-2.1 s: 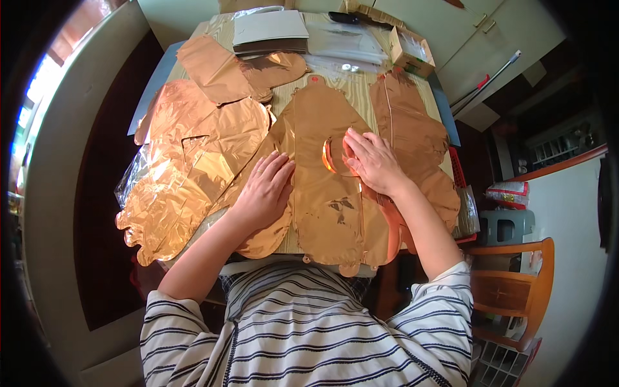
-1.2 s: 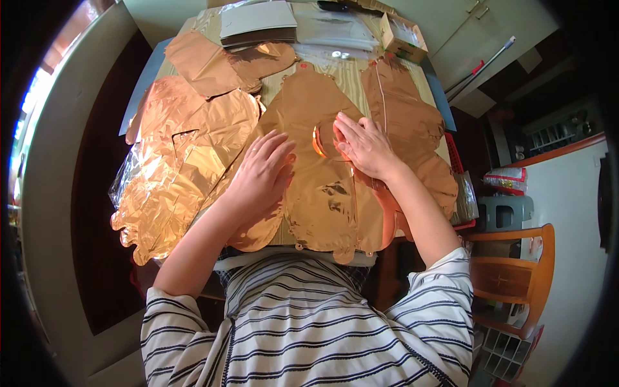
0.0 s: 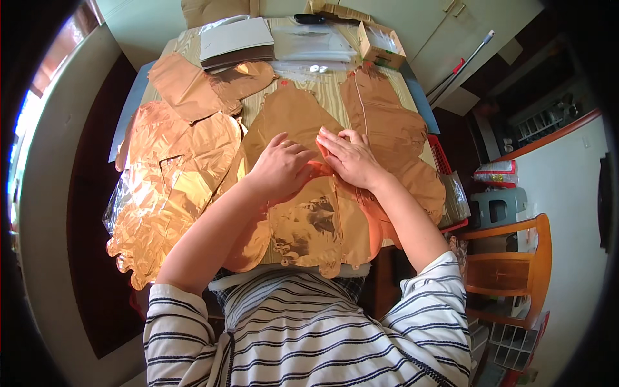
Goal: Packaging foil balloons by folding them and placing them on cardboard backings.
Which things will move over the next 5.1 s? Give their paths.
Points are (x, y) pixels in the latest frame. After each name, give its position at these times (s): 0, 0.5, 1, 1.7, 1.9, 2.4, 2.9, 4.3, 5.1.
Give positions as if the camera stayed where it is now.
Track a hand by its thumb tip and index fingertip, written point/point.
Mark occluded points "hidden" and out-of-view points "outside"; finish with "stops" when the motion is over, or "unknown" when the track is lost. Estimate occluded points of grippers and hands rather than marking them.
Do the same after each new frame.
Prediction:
left hand: (308, 168)/(312, 158) (322, 162)/(328, 153) (303, 156)/(308, 141) (279, 202)/(277, 168) (278, 204)/(276, 168) (276, 205)/(275, 170) (305, 194)/(310, 165) (298, 203)/(308, 168) (300, 204)/(307, 169)
right hand: (329, 157)/(319, 137) (329, 164)/(322, 136) (331, 171)/(322, 137) (327, 158)/(321, 133) (326, 161)/(321, 134) (324, 161)/(319, 136) (324, 159)/(318, 135) (316, 262)/(320, 256) (330, 232)/(332, 203)

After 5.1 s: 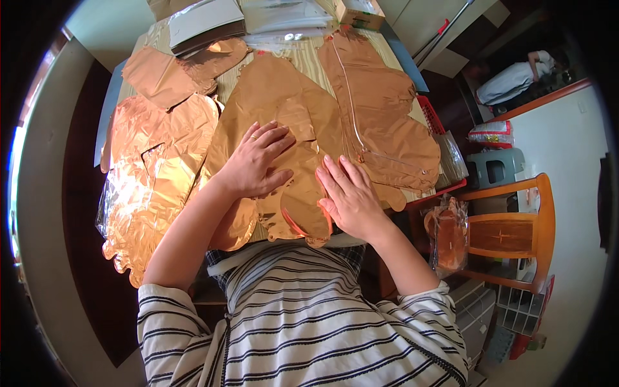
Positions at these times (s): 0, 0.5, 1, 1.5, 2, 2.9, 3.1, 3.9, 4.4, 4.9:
left hand: (287, 174)/(291, 137) (298, 184)/(292, 135) (297, 184)/(293, 136) (294, 189)/(290, 140) (295, 191)/(290, 141) (284, 189)/(288, 143) (283, 189)/(284, 143) (275, 190)/(284, 146) (280, 187)/(294, 145) (284, 189)/(294, 144)
right hand: (322, 200)/(321, 169) (320, 206)/(321, 168) (391, 194)/(409, 197) (380, 209)/(389, 213) (400, 172)/(407, 166) (305, 226)/(299, 212) (315, 230)/(306, 210) (300, 152)/(305, 116) (305, 152)/(310, 115) (312, 139)/(312, 109)

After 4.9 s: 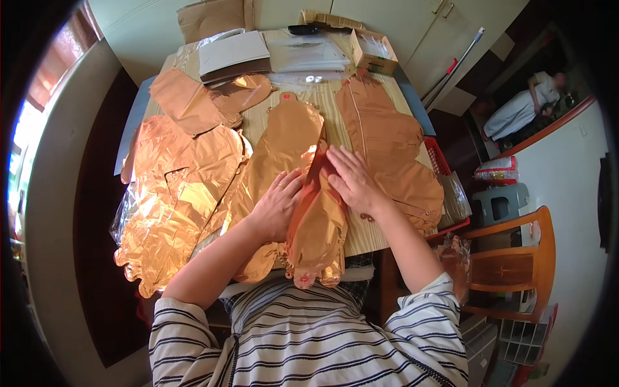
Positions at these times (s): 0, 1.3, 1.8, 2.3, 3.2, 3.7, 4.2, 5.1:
left hand: (296, 224)/(308, 183) (300, 222)/(308, 182) (301, 224)/(311, 185) (297, 205)/(305, 176) (322, 147)/(323, 129) stops
right hand: (325, 179)/(327, 151) (316, 193)/(322, 159) (323, 196)/(326, 165) (318, 200)/(324, 165) (317, 211)/(325, 173) (328, 243)/(330, 202) (326, 210)/(327, 176) (323, 214)/(328, 177)

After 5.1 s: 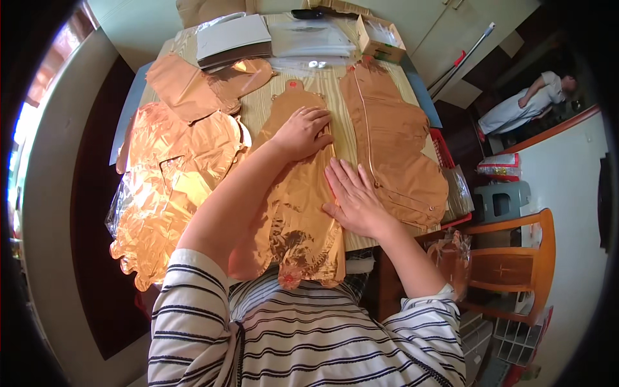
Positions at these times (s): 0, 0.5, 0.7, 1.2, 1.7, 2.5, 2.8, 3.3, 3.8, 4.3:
left hand: (330, 139)/(329, 115) (329, 136)/(329, 114) (329, 132)/(330, 114) (329, 137)/(327, 121) (334, 147)/(327, 122) (330, 138)/(325, 115) (262, 201)/(260, 195) (239, 259)/(243, 263) (288, 270)/(289, 267) (281, 211)/(276, 174)

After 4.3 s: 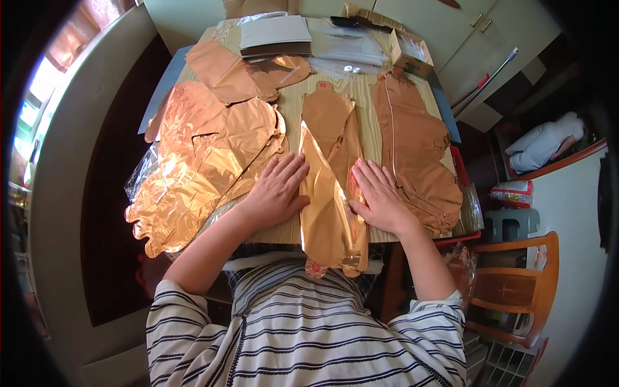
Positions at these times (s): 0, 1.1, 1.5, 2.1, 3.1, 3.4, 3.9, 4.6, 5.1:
copper foil balloon: (330, 178) (339, 174) (341, 173) (338, 176) (343, 174) (343, 175) (343, 173) (343, 175) (343, 178)
left hand: (305, 198)/(306, 162) (318, 207)/(318, 169) (320, 209)/(324, 171) (310, 196)/(317, 165) (309, 184)/(320, 162) (316, 180)/(318, 155) (319, 143)/(318, 119) (323, 177)/(324, 140) (327, 178)/(328, 141)
right hand: (351, 201)/(357, 167) (323, 119)/(308, 108) (326, 113)/(316, 98) (355, 184)/(355, 159) (314, 222)/(316, 199) (312, 229)/(317, 205) (311, 233)/(314, 203) (314, 267)/(316, 234) (365, 202)/(371, 172)

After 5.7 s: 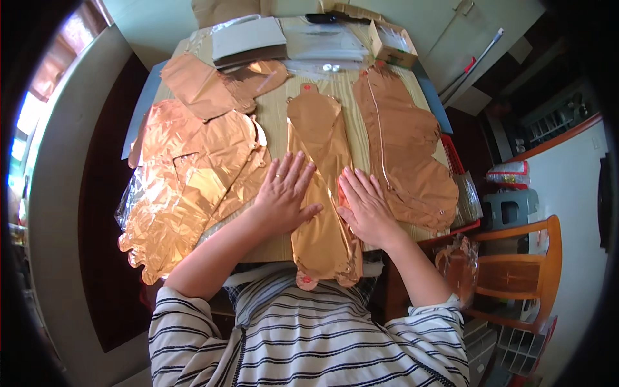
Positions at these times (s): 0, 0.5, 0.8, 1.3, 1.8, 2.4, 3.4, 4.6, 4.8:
bunch of cardboard sheets: (248, 36) (248, 36) (248, 36) (247, 39) (246, 38) (246, 26) (237, 186) (218, 289) (214, 295)
left hand: (318, 207)/(309, 163) (310, 176)/(303, 138) (228, 64)/(224, 51) (221, 65)/(220, 68) (225, 59)/(226, 50) (211, 48)/(212, 45) (200, 208)/(195, 184) (196, 293)/(189, 282) (188, 307)/(184, 292)
right hand: (339, 210)/(344, 177) (337, 207)/(339, 173) (336, 210)/(337, 177) (337, 211)/(338, 179) (337, 208)/(339, 177) (341, 188)/(346, 159) (280, 207)/(271, 191) (240, 295)/(238, 285) (236, 292)/(233, 283)

